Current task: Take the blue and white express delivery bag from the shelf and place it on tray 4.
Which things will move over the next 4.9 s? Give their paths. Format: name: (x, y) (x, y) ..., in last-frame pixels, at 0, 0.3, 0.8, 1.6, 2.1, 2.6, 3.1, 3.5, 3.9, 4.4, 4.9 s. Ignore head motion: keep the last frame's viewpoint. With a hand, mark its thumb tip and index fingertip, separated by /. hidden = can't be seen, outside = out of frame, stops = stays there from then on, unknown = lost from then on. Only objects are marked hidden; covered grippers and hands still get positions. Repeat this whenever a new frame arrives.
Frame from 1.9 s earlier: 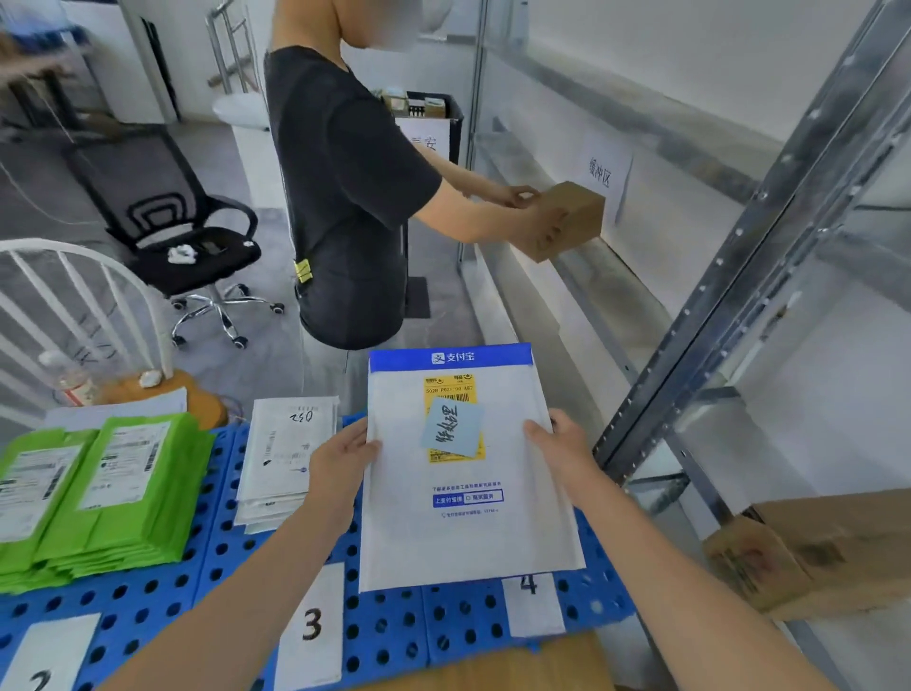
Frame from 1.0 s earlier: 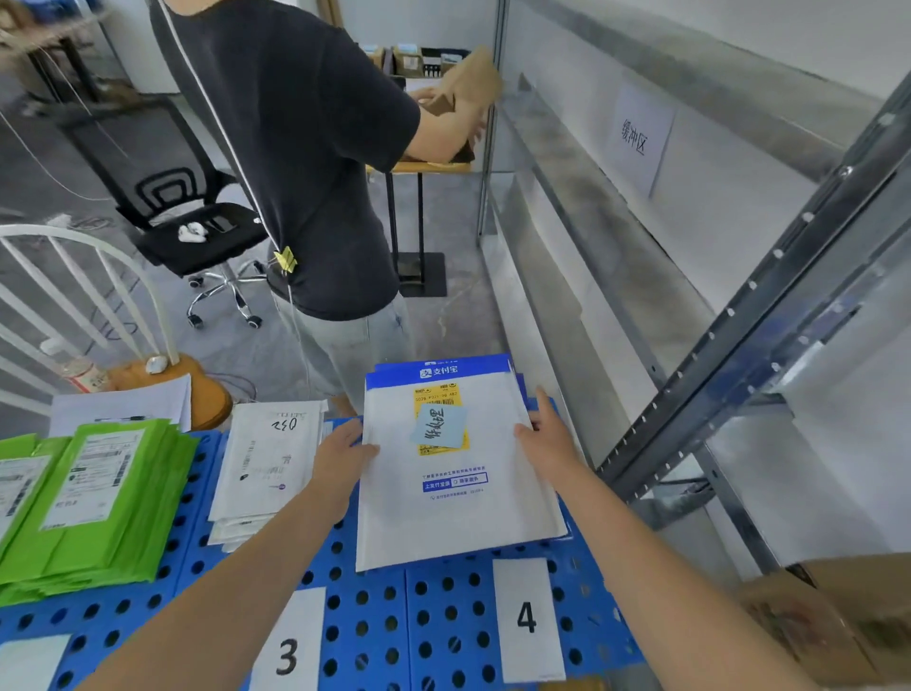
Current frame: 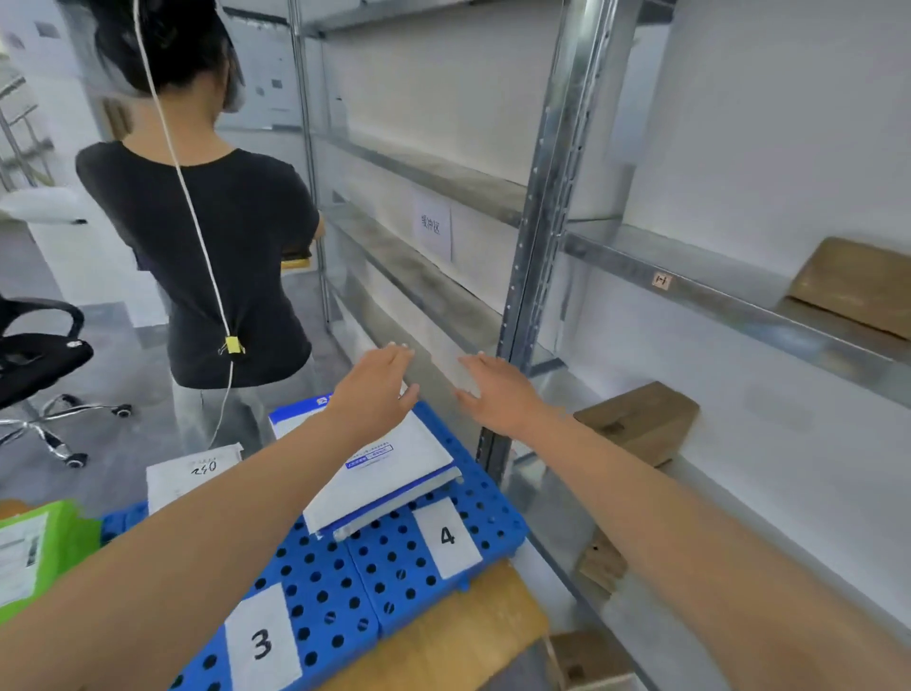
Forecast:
left hand: (416, 381)/(412, 347) (498, 414)/(489, 372) outside unknown
right hand: (455, 390)/(463, 360) (538, 424)/(551, 386) outside unknown

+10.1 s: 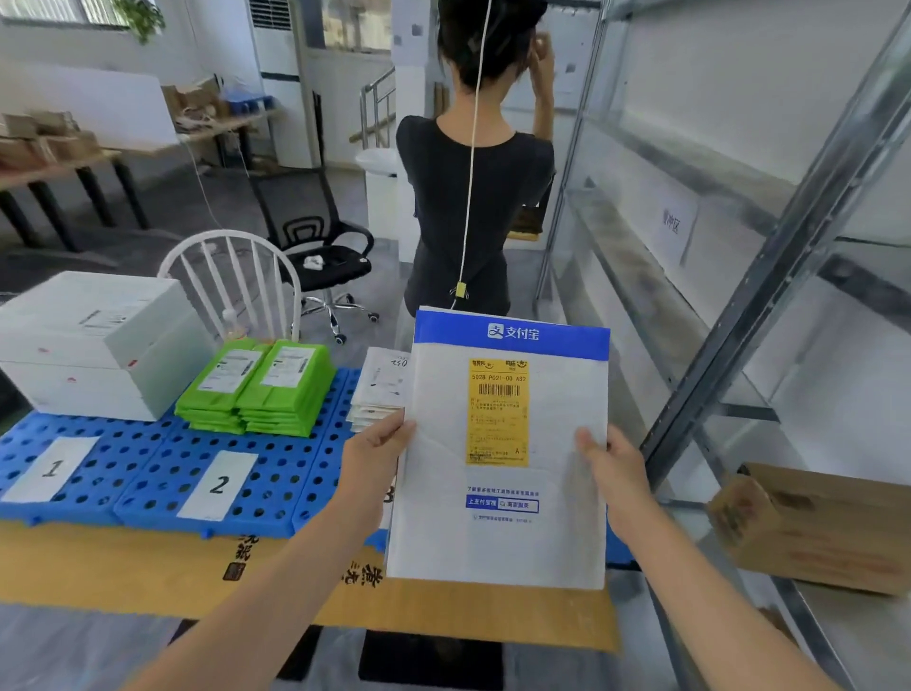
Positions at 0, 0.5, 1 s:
blue and white delivery bag with yellow label: (503, 446) (498, 384) (503, 372)
left hand: (414, 426)/(412, 409) (430, 366)/(435, 355) (444, 357)/(449, 349)
right hand: (582, 425)/(576, 421) (570, 377)/(557, 367) (566, 364)/(555, 360)

